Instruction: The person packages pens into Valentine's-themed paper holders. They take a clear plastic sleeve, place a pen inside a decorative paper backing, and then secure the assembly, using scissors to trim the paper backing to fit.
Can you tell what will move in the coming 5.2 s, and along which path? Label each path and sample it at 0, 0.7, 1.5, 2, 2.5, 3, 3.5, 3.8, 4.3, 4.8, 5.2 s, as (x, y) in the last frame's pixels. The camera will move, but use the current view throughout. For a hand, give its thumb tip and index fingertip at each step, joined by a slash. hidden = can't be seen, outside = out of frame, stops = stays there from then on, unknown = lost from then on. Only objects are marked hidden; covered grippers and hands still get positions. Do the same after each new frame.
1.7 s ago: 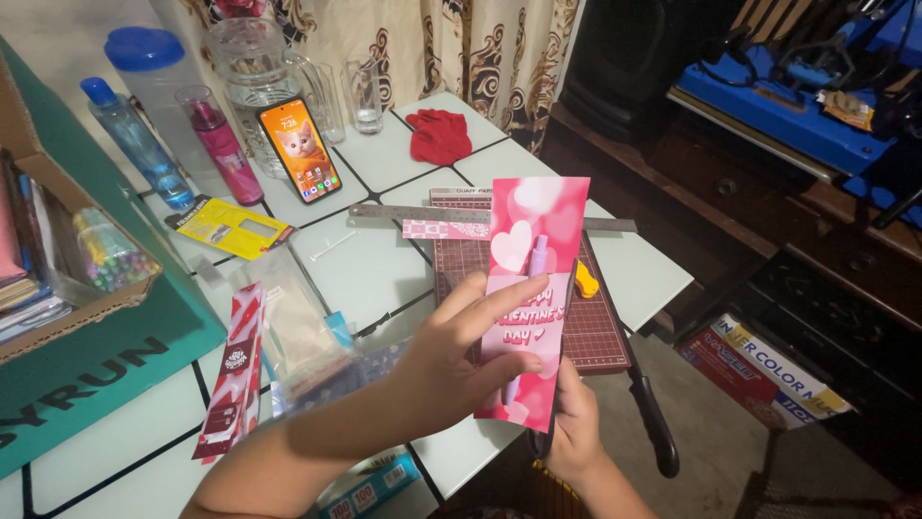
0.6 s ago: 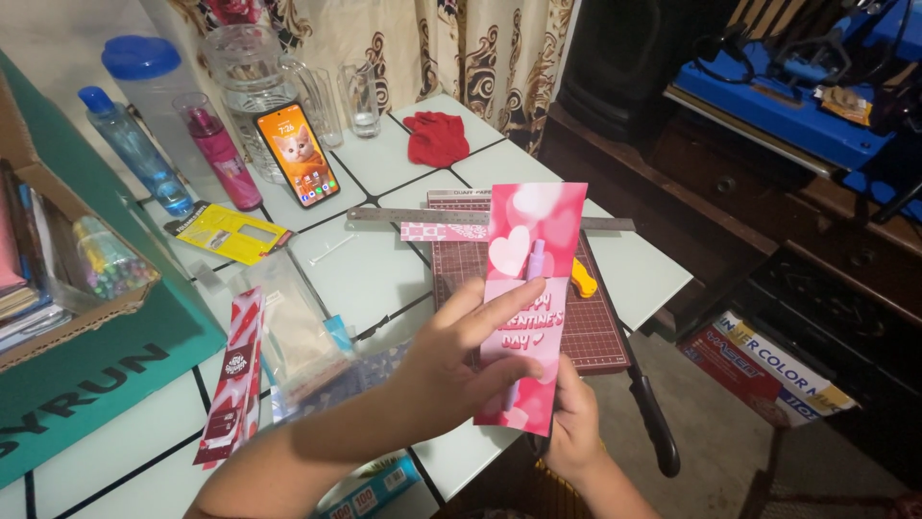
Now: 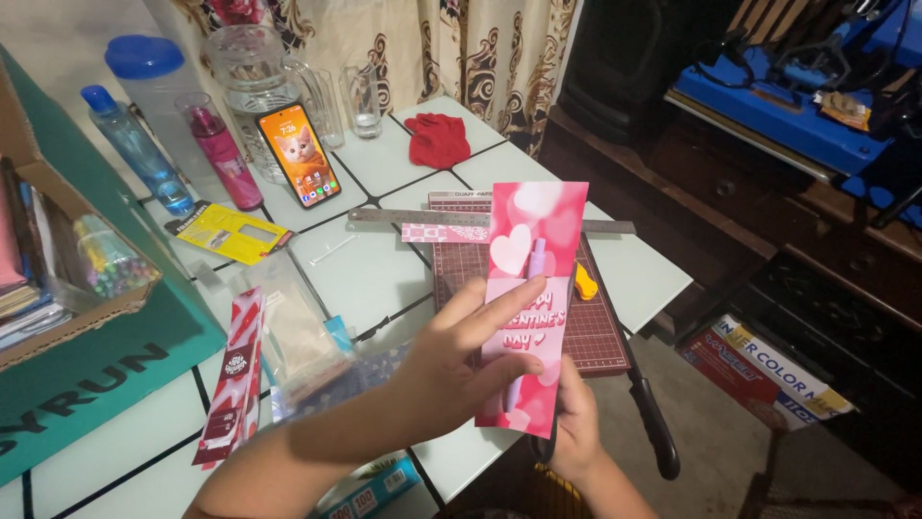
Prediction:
pink Valentine's card with purple pen: (529, 307) (534, 317) (538, 325) (539, 325) (544, 327) (526, 303) (412, 205) (416, 197) (474, 220) (518, 270) (492, 319)
black-handled scissors: hidden hidden hidden hidden hidden hidden hidden (491, 229) (544, 244) (628, 236) (591, 241)
left hand: (536, 365)/(537, 284) (533, 361)/(543, 293) (535, 367)/(547, 300) (540, 367)/(550, 299) (542, 368)/(553, 301) (534, 342)/(539, 275) (424, 224)/(405, 160) (436, 228)/(394, 144) (484, 261)/(434, 176) (482, 293)/(494, 262) (467, 317)/(472, 300)
right hand: (516, 409)/(523, 351) (520, 391)/(530, 343) (524, 389)/(534, 344) (526, 387)/(537, 336) (530, 375)/(540, 331) (524, 339)/(524, 303) (422, 240)/(415, 215) (474, 250)/(473, 233) (494, 295)/(520, 252) (570, 264)/(594, 242) (565, 290)/(587, 238)

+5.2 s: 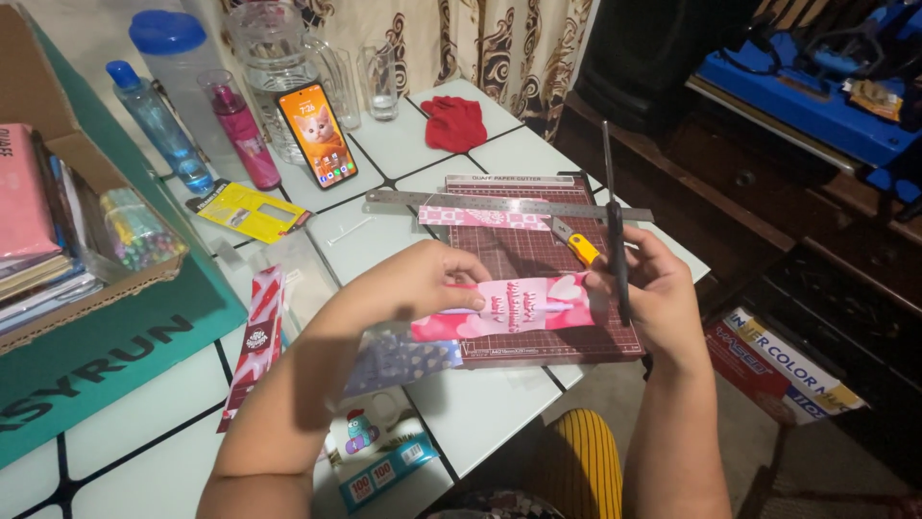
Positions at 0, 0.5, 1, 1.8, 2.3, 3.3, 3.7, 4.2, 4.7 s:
pink Valentine's card with purple pen: (507, 306) (516, 227) (531, 219) (541, 234) (540, 235) (463, 180) (486, 244) (522, 272) (514, 254)
black-handled scissors: (615, 228) (691, 233) (613, 257) (637, 237) (646, 244) (392, 291) (375, 285) stops
left hand: (483, 303)/(488, 286) (486, 237)/(491, 184) (519, 267)/(496, 189) (529, 295)/(502, 195) (533, 305)/(507, 203) (448, 216)/(448, 177) (460, 258)/(475, 215) (460, 302)/(488, 221) (469, 239)/(466, 192)
right hand: (583, 279)/(607, 227) (585, 263)/(631, 241) (516, 305)/(551, 286) (549, 286)/(592, 251) (553, 287)/(594, 253) (395, 283)/(392, 250) (536, 252)/(521, 244) (584, 259)/(589, 263) (564, 289)/(579, 268)

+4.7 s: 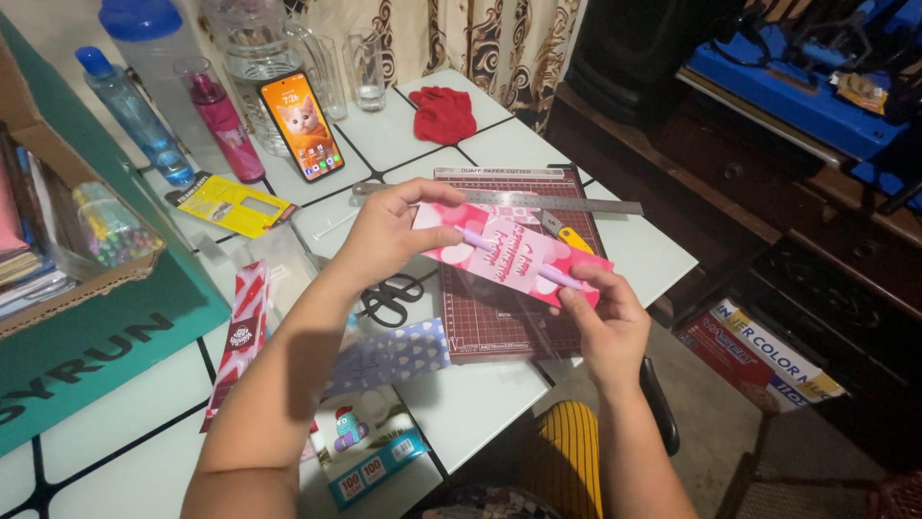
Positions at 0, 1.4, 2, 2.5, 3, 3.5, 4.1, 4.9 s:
pink Valentine's card with purple pen: (510, 254) (480, 246) (476, 247) (473, 244) (472, 243) (469, 239) stops
left hand: (463, 239)/(460, 190) (428, 203)/(472, 181) (426, 201)/(487, 185) (426, 194)/(487, 182) (431, 192)/(489, 183) (440, 182)/(498, 183) (451, 187)/(500, 194) (459, 190)/(503, 198)
right hand: (561, 289)/(576, 268) (521, 304)/(543, 295) (518, 301)/(534, 300) (505, 307)/(523, 304) (506, 316)/(513, 314) (491, 311)/(502, 321) (481, 309)/(494, 325) (483, 312)/(488, 320)

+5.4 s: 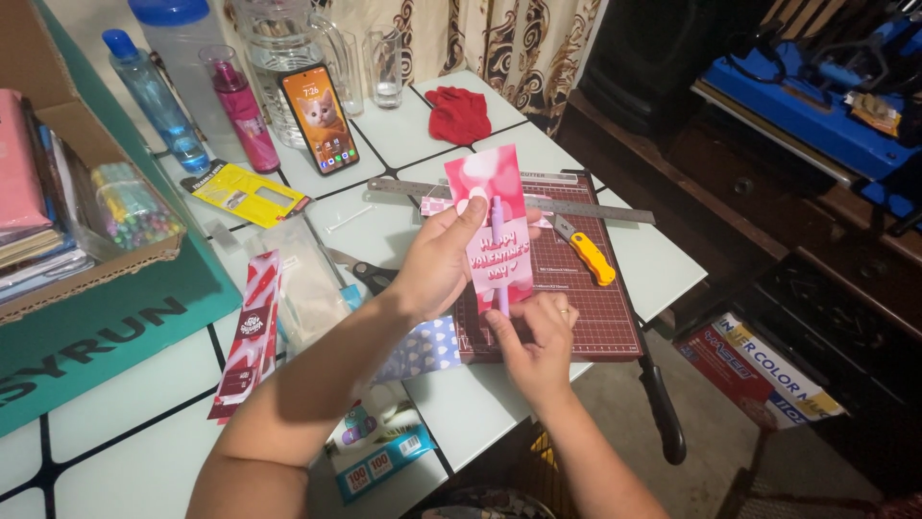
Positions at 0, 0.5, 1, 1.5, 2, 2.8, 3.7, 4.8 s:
pink Valentine's card with purple pen: (493, 239) (500, 241) (495, 240) (496, 238) (495, 225) (497, 250) (530, 280) (605, 257)
left hand: (485, 193)/(526, 205) (492, 197)/(535, 210) (487, 193)/(531, 208) (488, 197)/(526, 211) (477, 193)/(508, 214) (530, 251)/(525, 209) (530, 281)/(531, 251) (472, 291)/(477, 239)
right hand: (488, 315)/(502, 320) (495, 310)/(504, 317) (501, 308)/(503, 318) (504, 306)/(508, 320) (516, 300)/(521, 303) (491, 317)/(510, 313) (533, 293)/(544, 265) (607, 262)/(621, 262)

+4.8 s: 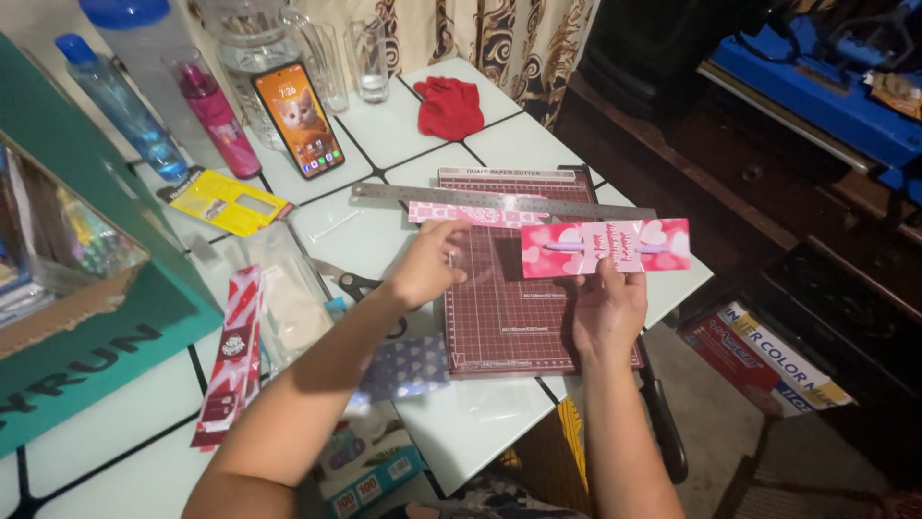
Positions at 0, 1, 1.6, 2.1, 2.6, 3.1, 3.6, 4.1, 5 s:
pink Valentine's card with purple pen: (605, 247) (641, 181) (595, 200) (592, 197) (568, 203) (558, 204) (563, 194) (564, 187) (565, 182)
clear plastic sleeve: (480, 259) (506, 285) (481, 308) (477, 327) (482, 335) (473, 322) (463, 311) (467, 314) (468, 318)
left hand: (465, 284)/(469, 229) (500, 255)/(505, 241) (502, 241)/(488, 237) (507, 249)/(502, 243) (509, 256)/(501, 248) (503, 244)/(499, 240) (502, 242)/(497, 237) (515, 262)/(504, 244) (531, 281)/(524, 272)
right hand: (607, 252)/(622, 251) (647, 193)/(664, 180) (606, 208)/(615, 187) (597, 202)/(601, 175) (585, 201)/(575, 176) (572, 205)/(570, 174) (571, 206)/(579, 170) (571, 203)/(586, 164) (564, 207)/(584, 167)

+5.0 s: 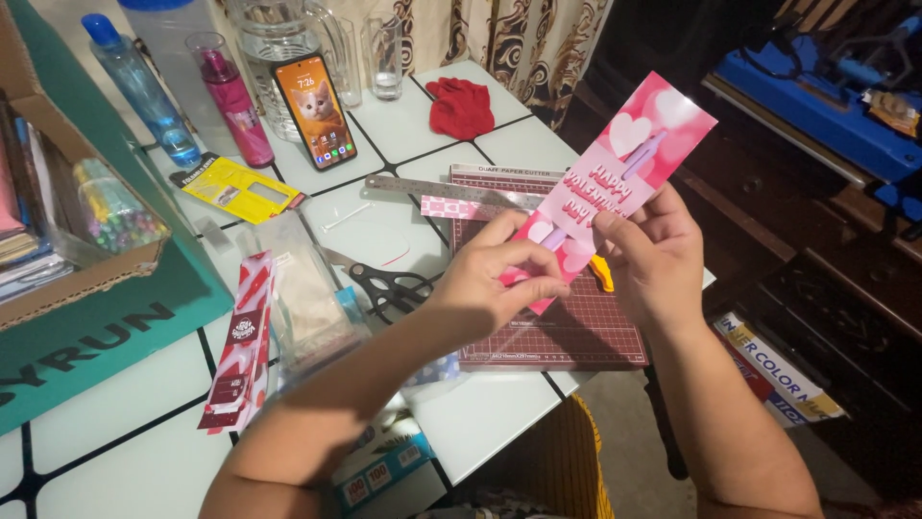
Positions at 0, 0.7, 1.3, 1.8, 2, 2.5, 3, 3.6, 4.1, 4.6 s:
pink Valentine's card with purple pen: (602, 192) (599, 199) (592, 209) (601, 190) (614, 175) (641, 343) (563, 341) (573, 353) (596, 341) (592, 339)
clear plastic sleeve: (500, 324) (504, 326) (504, 330) (500, 325) (472, 339) (492, 255) (481, 259) (474, 286) (477, 306) (477, 311)
left hand: (566, 290)/(559, 280) (561, 282)/(555, 262) (546, 261)/(537, 255) (552, 264)/(542, 263) (552, 265)/(540, 260) (566, 318)/(562, 318) (534, 337)/(531, 339) (504, 336)/(535, 289) (544, 295)/(536, 297) (554, 297)/(541, 303)
right hand: (598, 217)/(618, 177) (591, 223)/(610, 178) (582, 231)/(598, 184) (622, 211)/(658, 153) (608, 215)/(619, 196) (648, 344)/(638, 320) (640, 378)/(605, 345) (621, 389)/(629, 350) (637, 368)/(672, 327) (637, 358)/(645, 341)

